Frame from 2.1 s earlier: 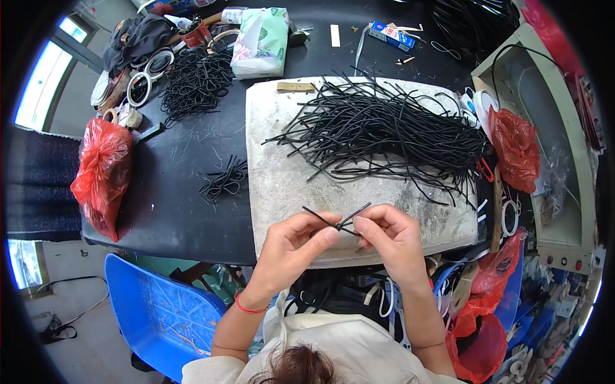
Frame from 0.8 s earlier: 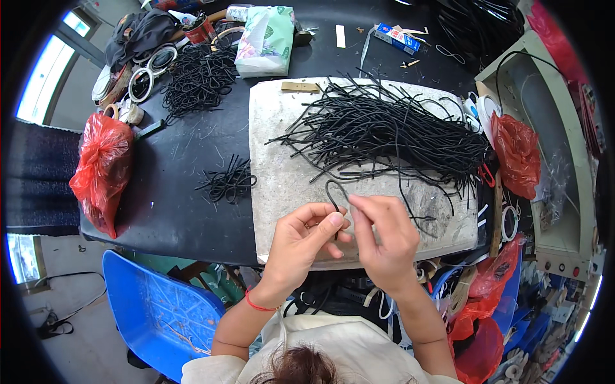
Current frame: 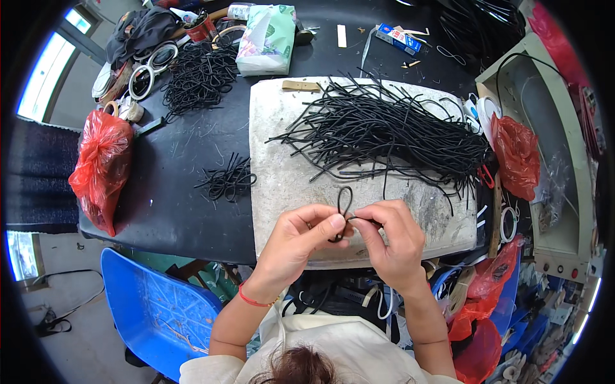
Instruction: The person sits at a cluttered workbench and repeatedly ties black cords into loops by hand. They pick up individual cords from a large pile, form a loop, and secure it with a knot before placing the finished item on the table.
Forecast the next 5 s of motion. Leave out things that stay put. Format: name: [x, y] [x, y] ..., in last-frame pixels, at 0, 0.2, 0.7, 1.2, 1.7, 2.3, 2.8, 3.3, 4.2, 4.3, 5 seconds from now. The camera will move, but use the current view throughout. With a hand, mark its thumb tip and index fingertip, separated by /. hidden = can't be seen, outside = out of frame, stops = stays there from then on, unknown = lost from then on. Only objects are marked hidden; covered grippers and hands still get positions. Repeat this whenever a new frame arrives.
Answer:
black cord: [345, 213] [350, 216] [366, 236] [346, 215] [345, 223] [360, 232] [348, 219] [350, 230] [352, 232] [353, 231] [339, 206]
left hand: [337, 216]/[348, 218] [344, 226]/[350, 227] [348, 246]/[354, 239] [337, 222]/[341, 208] [343, 235]/[329, 206] [356, 246]/[356, 236] [342, 233]/[349, 230] [345, 233]/[347, 236] [350, 231]/[356, 233] [351, 232]/[356, 233] [336, 213]/[342, 205]
right hand: [358, 221]/[364, 215] [358, 225]/[364, 217] [378, 221]/[375, 213] [354, 239]/[348, 231] [353, 221]/[358, 211] [365, 209]/[362, 212] [375, 211]/[372, 205] [361, 240]/[354, 231] [362, 220]/[355, 209] [363, 219]/[356, 212] [380, 205]/[369, 199]

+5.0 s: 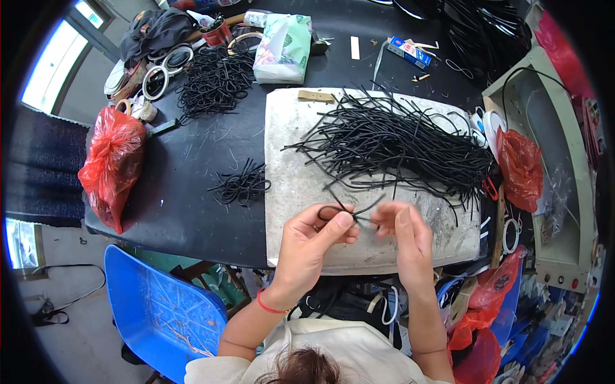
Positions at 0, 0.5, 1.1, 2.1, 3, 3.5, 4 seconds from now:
black cord: [351, 214] [368, 233] [358, 227] [268, 182] stops
black cord: [395, 190] [395, 190] [395, 190] [385, 217] [353, 205] [360, 199] [359, 217]
left hand: [347, 220]/[353, 213] [361, 241]/[361, 232] [353, 232]/[355, 232] [369, 217]/[375, 191] [354, 223]/[362, 217] [339, 214]/[347, 210] [351, 224]/[355, 217]
right hand: [389, 214]/[379, 208] [371, 220]/[373, 227] [366, 236]/[363, 230] [391, 224]/[395, 209] [373, 226]/[371, 210] [377, 234]/[378, 222] [368, 235]/[370, 226]

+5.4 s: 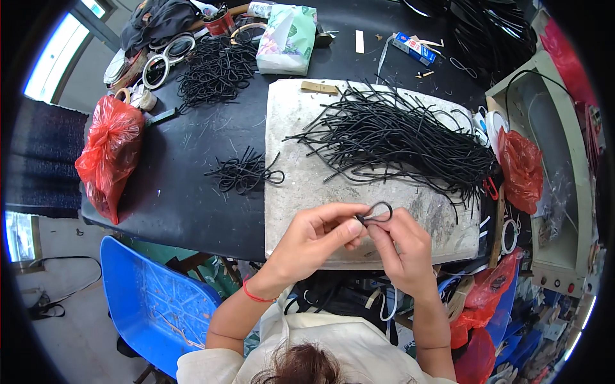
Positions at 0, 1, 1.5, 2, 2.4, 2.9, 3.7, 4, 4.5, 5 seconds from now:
black cord: [367, 217] [351, 233] [366, 231] [375, 233] [362, 222] [345, 197] [365, 219] [353, 202] [362, 226] [358, 228]
left hand: [355, 225]/[364, 209] [355, 242]/[344, 209] [365, 243]/[366, 238] [362, 247]/[366, 241] [356, 228]/[358, 229] [357, 207]/[364, 194] [360, 221]/[370, 231] [349, 206]/[358, 201] [359, 233]/[358, 226] [354, 236]/[358, 230]
right hand: [376, 230]/[375, 220] [361, 229]/[363, 219] [376, 219]/[370, 223] [377, 210]/[376, 220] [369, 231]/[364, 224] [376, 228]/[374, 221] [383, 202]/[371, 208] [402, 189]/[381, 188] [373, 214]/[368, 213] [368, 221]/[365, 225]

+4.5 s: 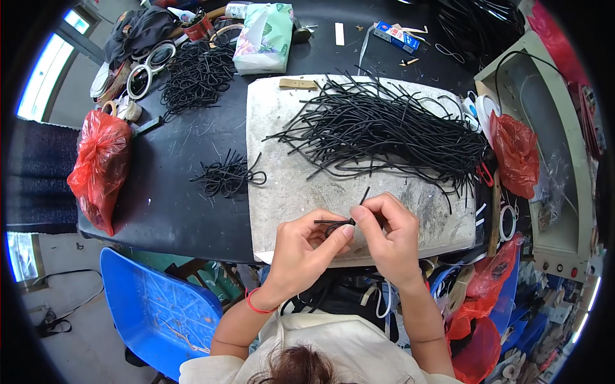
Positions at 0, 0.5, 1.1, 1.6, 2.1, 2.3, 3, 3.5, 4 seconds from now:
black cord: hidden hidden [367, 152] [365, 202] [328, 189] [332, 193] [325, 198] [337, 208] [340, 209]
left hand: [347, 230]/[347, 222] [342, 233]/[346, 227] [222, 178]/[209, 163] [334, 222]/[342, 213] [331, 204]/[339, 199] [328, 207]/[336, 199] [323, 207]/[329, 210] [330, 217]/[336, 203] [335, 220]/[330, 204]
right hand: [361, 209]/[357, 208] [356, 217]/[354, 221] [371, 160]/[374, 147] [387, 202]/[388, 182] [353, 213]/[348, 198] [349, 217]/[345, 202] [375, 225]/[368, 208] [353, 233]/[347, 221] [346, 218]/[350, 217]

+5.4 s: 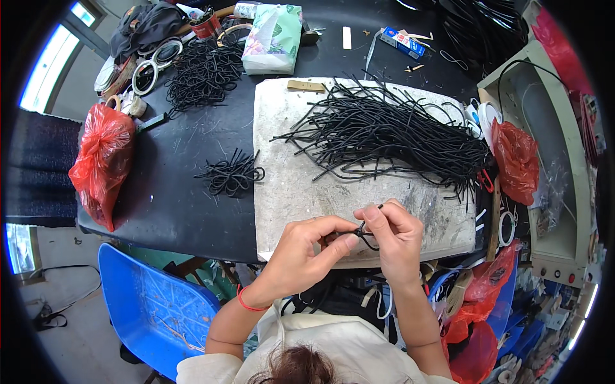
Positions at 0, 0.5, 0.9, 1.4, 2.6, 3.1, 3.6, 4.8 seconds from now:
black cord: [360, 232] [370, 236] [373, 225] [363, 217] [359, 211] [358, 220] [361, 220] [349, 216]
left hand: [352, 241]/[353, 229] [360, 249]/[362, 244] [362, 245]/[362, 231] [361, 211]/[369, 215] [350, 215]/[351, 213] [353, 225]/[361, 211] [351, 224]/[360, 213] [327, 216]/[339, 220]
right hand: [367, 212]/[360, 216] [375, 212]/[376, 233] [389, 191]/[384, 221] [378, 200]/[366, 196] [371, 225]/[364, 214] [375, 217]/[373, 212] [385, 217]/[379, 215] [378, 206]/[354, 216]

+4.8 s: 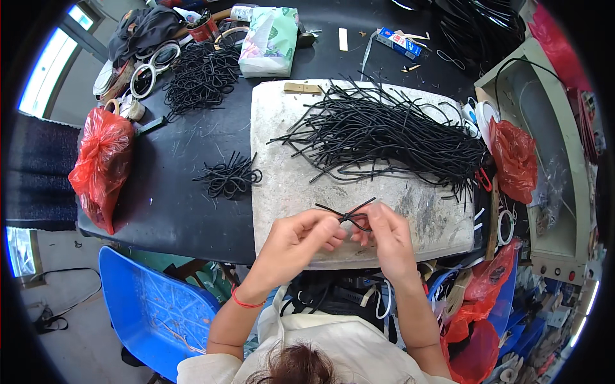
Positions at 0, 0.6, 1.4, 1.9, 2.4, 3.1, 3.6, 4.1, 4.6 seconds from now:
black cord: hidden [364, 191] [338, 194] [319, 192] [341, 211] [343, 217] [338, 210] [343, 216] [348, 212]
left hand: [324, 216]/[337, 220] [336, 202]/[342, 188] [335, 205]/[345, 200] [311, 185]/[324, 186] [337, 210]/[348, 215] [336, 225]/[336, 220] [332, 217]/[336, 202] [334, 219]/[336, 209] [341, 222]/[333, 207]
right hand: [375, 206]/[351, 216] [377, 194]/[377, 184] [357, 211]/[352, 196] [363, 220]/[360, 209] [357, 219]/[358, 209] [371, 244]/[358, 233] [355, 231]/[345, 217] [340, 235]/[346, 228] [348, 224]/[357, 221]

